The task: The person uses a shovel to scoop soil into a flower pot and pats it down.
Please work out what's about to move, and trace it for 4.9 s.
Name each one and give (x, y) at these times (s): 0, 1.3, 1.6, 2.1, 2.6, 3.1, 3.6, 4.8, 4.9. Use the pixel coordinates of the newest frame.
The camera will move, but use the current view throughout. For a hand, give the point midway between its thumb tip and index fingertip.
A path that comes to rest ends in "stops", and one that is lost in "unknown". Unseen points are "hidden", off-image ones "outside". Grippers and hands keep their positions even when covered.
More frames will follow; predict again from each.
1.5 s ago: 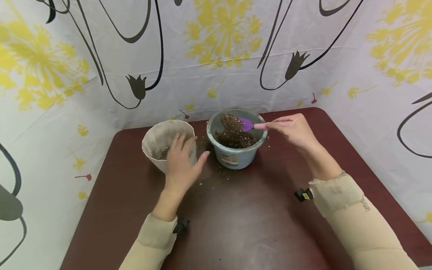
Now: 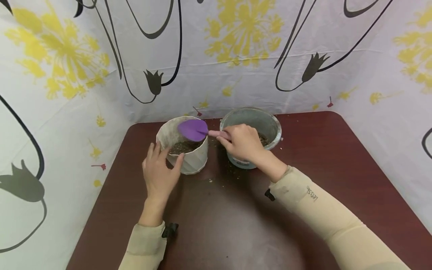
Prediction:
purple shovel with pink handle: (207, 133) (262, 136) (253, 137) (267, 131) (260, 138) (268, 131) (262, 136) stops
left hand: (181, 151) (239, 145) stops
right hand: (228, 139) (279, 140) (268, 139) (281, 128) (273, 136) (279, 130) (276, 134) (270, 133) (272, 132)

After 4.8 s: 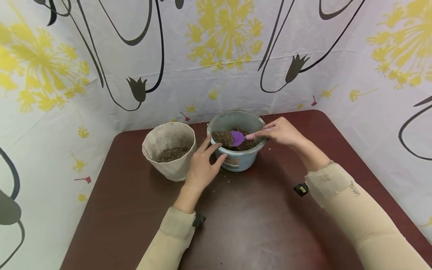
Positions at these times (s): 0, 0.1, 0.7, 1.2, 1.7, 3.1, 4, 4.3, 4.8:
purple shovel with pink handle: (245, 137) (246, 136) (263, 134) (265, 136) (244, 124) (221, 124) (250, 127) (251, 126) (247, 137)
left hand: (227, 149) (227, 149) (228, 149) (229, 150) (196, 147) (188, 153) (229, 152) stops
right hand: (257, 134) (258, 133) (276, 133) (279, 134) (257, 122) (237, 126) (259, 129) (261, 126) (260, 136)

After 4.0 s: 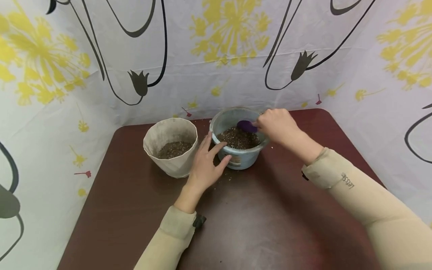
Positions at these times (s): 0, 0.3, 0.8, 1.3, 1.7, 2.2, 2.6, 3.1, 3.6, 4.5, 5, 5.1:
purple shovel with pink handle: (254, 125) (256, 124) (251, 135) (249, 138) (247, 138) (251, 136) (259, 134) (259, 134) (250, 127) (199, 127) (194, 132) (194, 133)
left hand: (232, 150) (232, 149) (232, 149) (232, 149) (232, 150) (232, 151) (232, 151) (232, 151) (214, 143) (171, 158) stops
right hand: (263, 128) (266, 124) (264, 135) (258, 134) (257, 135) (263, 131) (273, 132) (274, 132) (265, 124) (209, 126) (208, 137) (209, 140)

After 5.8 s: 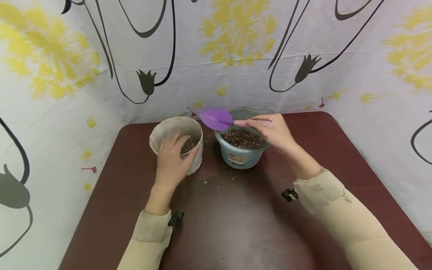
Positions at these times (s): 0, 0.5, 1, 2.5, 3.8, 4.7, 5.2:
purple shovel with pink handle: (233, 122) (263, 132) hidden (252, 138) (274, 135) (274, 135) (263, 127)
left hand: (198, 143) (232, 146) (236, 147) (234, 147) (234, 146) (234, 145) (212, 142)
right hand: (248, 120) (275, 129) (270, 121) (260, 134) (288, 132) (289, 134) (278, 126)

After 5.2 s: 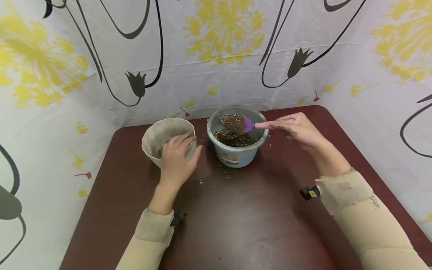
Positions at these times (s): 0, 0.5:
purple shovel with pink handle: (253, 125) (223, 124)
left hand: (202, 143) (165, 154)
right hand: (269, 124) (237, 122)

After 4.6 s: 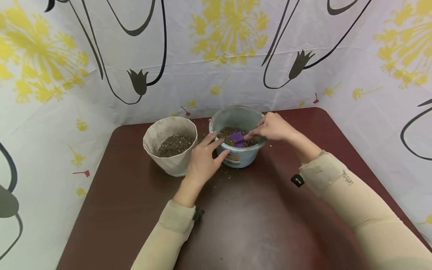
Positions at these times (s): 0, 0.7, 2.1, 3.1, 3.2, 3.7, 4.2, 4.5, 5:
purple shovel with pink handle: (244, 138) (245, 136) (267, 133) (257, 123) (254, 122) (229, 121) (203, 126) (191, 132) (193, 127)
left hand: (231, 145) (230, 146) (230, 145) (216, 141) (210, 140) (186, 144) (169, 152) stops
right hand: (255, 136) (257, 132) (282, 132) (273, 122) (269, 121) (242, 119) (213, 124) (200, 131) (206, 134)

